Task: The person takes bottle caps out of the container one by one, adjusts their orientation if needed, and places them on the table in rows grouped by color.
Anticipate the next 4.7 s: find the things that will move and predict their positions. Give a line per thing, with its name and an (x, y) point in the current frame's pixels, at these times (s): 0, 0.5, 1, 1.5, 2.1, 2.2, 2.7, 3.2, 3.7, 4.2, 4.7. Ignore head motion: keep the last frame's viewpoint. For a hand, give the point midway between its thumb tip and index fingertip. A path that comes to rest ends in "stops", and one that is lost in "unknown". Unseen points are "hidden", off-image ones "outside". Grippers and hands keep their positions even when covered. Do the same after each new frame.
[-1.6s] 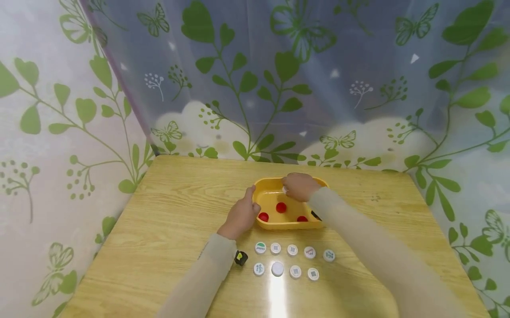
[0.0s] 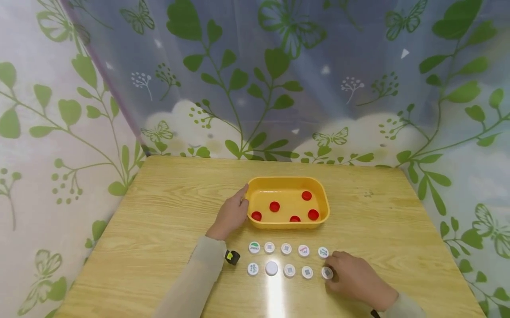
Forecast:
red bottle cap: (307, 195) (307, 195) (307, 195) (307, 195) (304, 201) (304, 201) (301, 201) (301, 201) (301, 200) (259, 246) (252, 303)
right hand: (322, 271) (322, 260) (314, 197) (309, 194) (308, 196) (307, 196) (306, 197) (305, 197) (305, 196) (260, 244) (250, 301)

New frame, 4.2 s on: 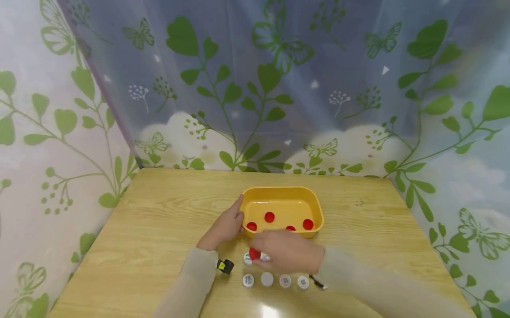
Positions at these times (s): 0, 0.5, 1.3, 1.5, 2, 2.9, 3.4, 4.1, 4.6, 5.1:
red bottle cap: (254, 254) (247, 315) (245, 306) stops
right hand: (254, 252) (244, 313) (246, 301) (247, 300) (264, 248) (301, 215) stops

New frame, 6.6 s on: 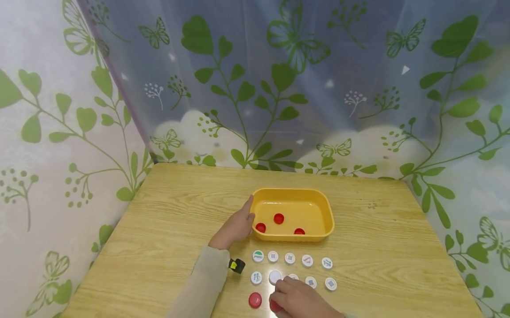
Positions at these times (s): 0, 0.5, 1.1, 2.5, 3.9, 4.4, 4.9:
red bottle cap: (300, 231) (300, 231) (300, 231) (301, 225) (289, 212) (284, 278) (295, 307)
right hand: (272, 301) (272, 297) (278, 261) (299, 222) (289, 211) (280, 275) (288, 306)

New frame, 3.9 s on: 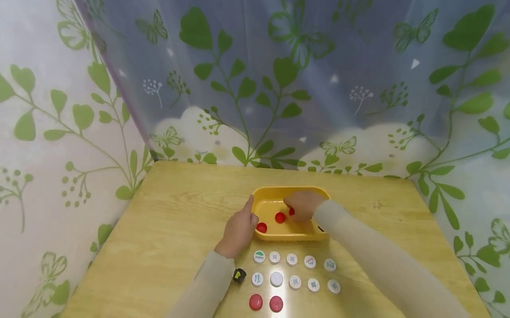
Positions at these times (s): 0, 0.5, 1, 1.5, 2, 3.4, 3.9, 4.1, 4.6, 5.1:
red bottle cap: (292, 212) (286, 280) (297, 311) (297, 309) hidden hidden hidden hidden hidden (299, 308)
red bottle cap: (280, 217) (280, 217) (280, 217) (280, 217) (280, 217) (278, 223) (276, 222) (274, 221) (273, 219) (275, 207)
right hand: (291, 211) (282, 277) (291, 309) (290, 307) (290, 306) (277, 217) (276, 218) (275, 216) (273, 214) (273, 210)

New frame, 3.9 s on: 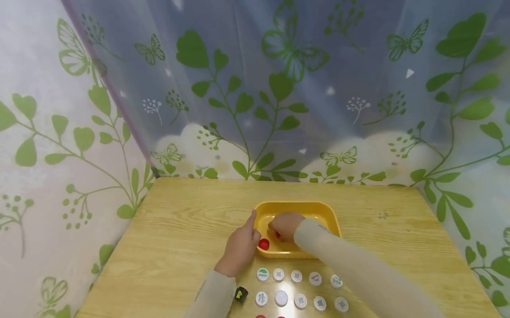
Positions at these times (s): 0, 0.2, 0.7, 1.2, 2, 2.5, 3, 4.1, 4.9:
red bottle cap: (278, 235) (277, 234) (275, 232) (277, 220) outside stops
right hand: (278, 231) (277, 229) (275, 227) (275, 223) outside outside outside (279, 209) (267, 235)

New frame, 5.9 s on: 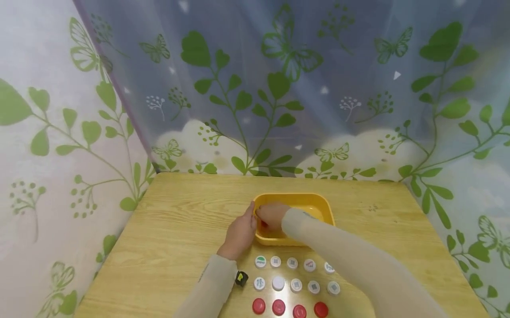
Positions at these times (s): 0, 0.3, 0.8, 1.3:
red bottle cap: (264, 223) (276, 210) (316, 261) hidden
right hand: (264, 220) (276, 213) (309, 259) unknown

